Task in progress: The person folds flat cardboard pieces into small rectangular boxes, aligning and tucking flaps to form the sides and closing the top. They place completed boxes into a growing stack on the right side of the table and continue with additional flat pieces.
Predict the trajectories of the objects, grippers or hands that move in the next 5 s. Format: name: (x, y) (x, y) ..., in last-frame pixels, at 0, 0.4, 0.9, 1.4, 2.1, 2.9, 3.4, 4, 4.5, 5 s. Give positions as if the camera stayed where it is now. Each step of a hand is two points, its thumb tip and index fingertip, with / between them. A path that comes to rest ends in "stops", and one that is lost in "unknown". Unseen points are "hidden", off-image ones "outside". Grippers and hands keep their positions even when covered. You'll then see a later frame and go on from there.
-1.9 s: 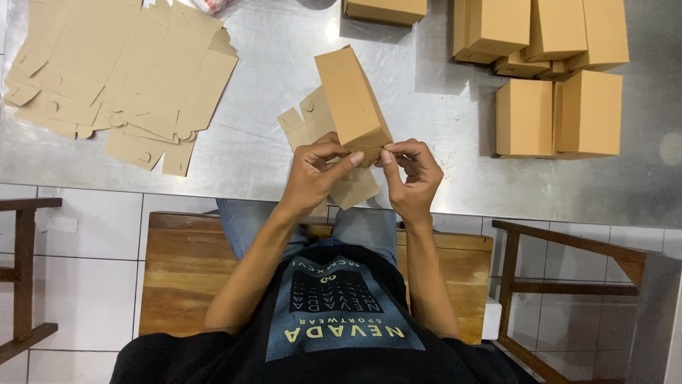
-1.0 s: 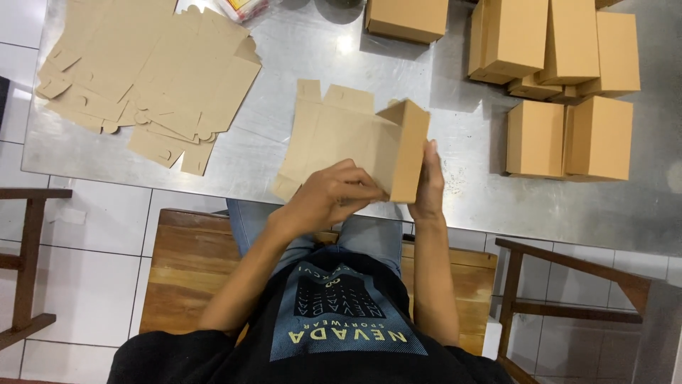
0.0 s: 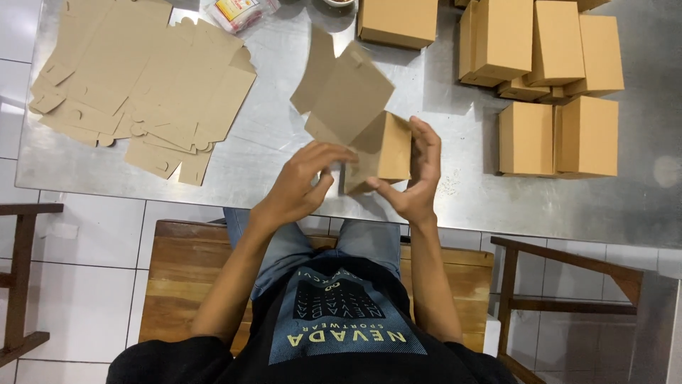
brown cardboard box with hinged lid: (359, 119) (339, 136) (295, 87) (312, 84) (360, 83) (344, 71) (357, 79) (349, 104) (362, 124) (352, 132)
left hand: (331, 171)/(360, 163) (353, 148)/(356, 138) (317, 110)/(315, 97) (346, 116)/(343, 107) (387, 125)/(411, 109) (375, 123)/(376, 106) (385, 131)/(387, 110) (371, 118)/(362, 89) (382, 129)/(376, 112) (407, 137)/(387, 127)
right hand: (362, 184)/(417, 121) (327, 179)/(357, 136) (322, 137)/(352, 95) (361, 120)/(365, 102) (409, 103)/(420, 107) (395, 72)/(404, 83) (414, 71)/(421, 81) (401, 107)/(403, 115) (359, 168)/(408, 96) (360, 175)/(388, 125)

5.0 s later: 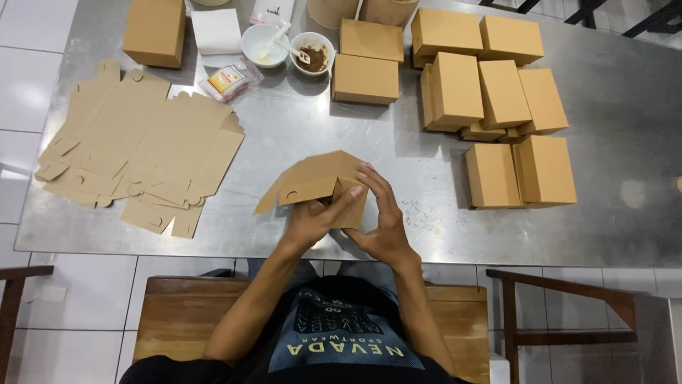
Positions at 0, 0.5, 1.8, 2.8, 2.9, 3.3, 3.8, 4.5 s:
brown cardboard box with hinged lid: (325, 183) (337, 146) (353, 16) (365, 9) (365, 12) (370, 7) (329, 26) (330, 11)
left hand: (370, 185)/(355, 177) (338, 179)/(331, 136) (306, 93)/(313, 60) (359, 12)/outside (362, 12)/(355, 2) (360, 0)/outside (383, 22)/(378, 16) (383, 18)/(379, 15)
right hand: (337, 220)/(356, 175) (350, 171)/(379, 134) (391, 25)/(391, 19) (396, 38)/(396, 31) (398, 36)/(398, 27) (407, 43)/(403, 38) (390, 25)/(390, 21) (396, 23)/(391, 25)

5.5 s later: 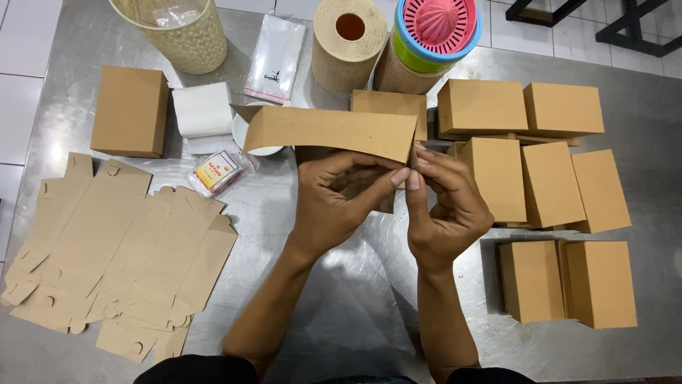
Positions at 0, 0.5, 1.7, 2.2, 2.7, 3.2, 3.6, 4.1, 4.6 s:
brown cardboard box with hinged lid: (343, 141) (400, 143) (378, 134) (380, 126) (400, 145) (399, 151) (408, 151) (426, 156) (413, 156)
left hand: (409, 178)/(402, 162) (410, 179)/(397, 153) (392, 169)/(375, 138) (400, 157)/(393, 160) (347, 126)/(300, 72) (334, 114)/(305, 61) (341, 122)/(327, 92) (379, 143)/(377, 123) (388, 145)/(387, 131)
right hand: (410, 172)/(416, 160) (402, 172)/(405, 168) (378, 180)/(432, 141) (385, 173)/(422, 137) (457, 151)/(497, 116) (475, 133)/(482, 99) (470, 147)/(465, 133) (463, 165)/(438, 155) (460, 151)/(439, 144)

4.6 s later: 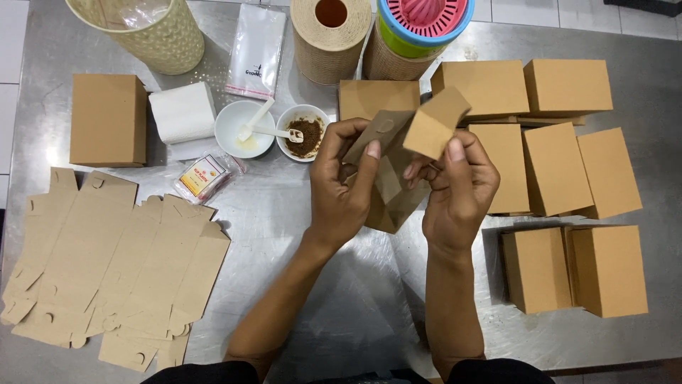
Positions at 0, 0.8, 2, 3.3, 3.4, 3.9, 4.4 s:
brown cardboard box with hinged lid: (403, 155) (406, 145) (406, 141) (448, 151) (434, 157) (385, 154) (371, 167)
left hand: (374, 145)/(373, 129) (387, 150)/(383, 134) (383, 153)/(381, 138) (381, 170)/(377, 150) (376, 156)/(372, 141) (317, 124)/(321, 104) (305, 128)/(307, 132)
right hand: (452, 148)/(431, 140) (404, 151)/(403, 150) (403, 154)/(409, 151) (393, 155)/(389, 147) (390, 157)/(382, 146) (321, 244)/(328, 164) (407, 185)/(481, 104)

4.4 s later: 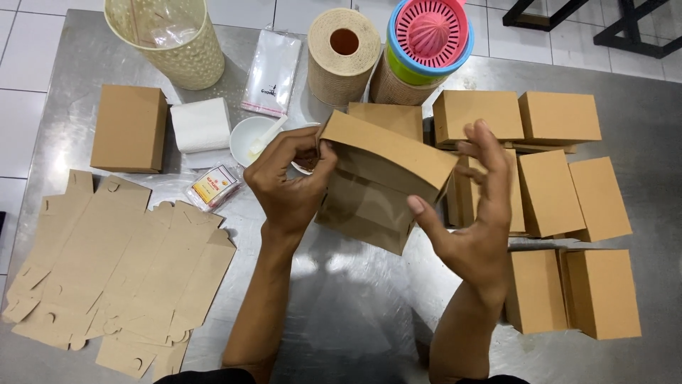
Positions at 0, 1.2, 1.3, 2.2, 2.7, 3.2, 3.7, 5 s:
brown cardboard box with hinged lid: (378, 179) (407, 127) (408, 130) (393, 136) (398, 126) (375, 127) (325, 142) (372, 130)
left hand: (319, 142)/(322, 145) (395, 207)/(347, 98) (393, 211)/(347, 100) (399, 198)/(341, 95) (400, 192)/(342, 92) (398, 195)/(330, 89) (259, 173)/(263, 109) (213, 297)/(178, 274)
right hand: (412, 197)/(480, 126) (417, 180)/(454, 128) (416, 181)/(454, 131) (418, 193)/(438, 133) (419, 187)/(441, 130) (402, 195)/(422, 136) (351, 197)/(353, 154) (404, 142)/(394, 120)

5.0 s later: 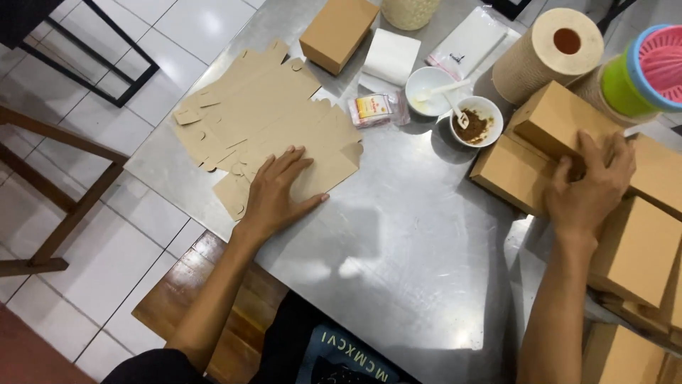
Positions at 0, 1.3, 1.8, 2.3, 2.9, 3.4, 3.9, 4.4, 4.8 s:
brown cardboard box with hinged lid: (567, 126) (566, 165) (566, 165) (566, 165) (566, 165) (566, 165) hidden hidden hidden
flat die-cut cardboard blank: (282, 144) (407, 219) (446, 310) (438, 298) (442, 298) (439, 288) (428, 271) (411, 256) (409, 256)
pile of flat cardboard blanks: (250, 119) (250, 119) (250, 119) (276, 160) (281, 161) (255, 163) (287, 174) stops
left hand: (325, 196)/(311, 162) (428, 291)/(432, 285) outside/(409, 381) (345, 256)/(360, 219) (310, 201)/(316, 202) (212, 231)/(228, 218) (420, 331)/(444, 284) (429, 306)/(438, 257) (441, 322)/(463, 283)
right hand: (573, 160)/(581, 133) (495, 266)/(481, 248) (505, 281)/(509, 278) (524, 327)/(537, 318) (526, 330)/(538, 325) (520, 335)/(529, 331) (491, 337)/(500, 323) (438, 341)/(455, 306) (454, 331)/(483, 298)

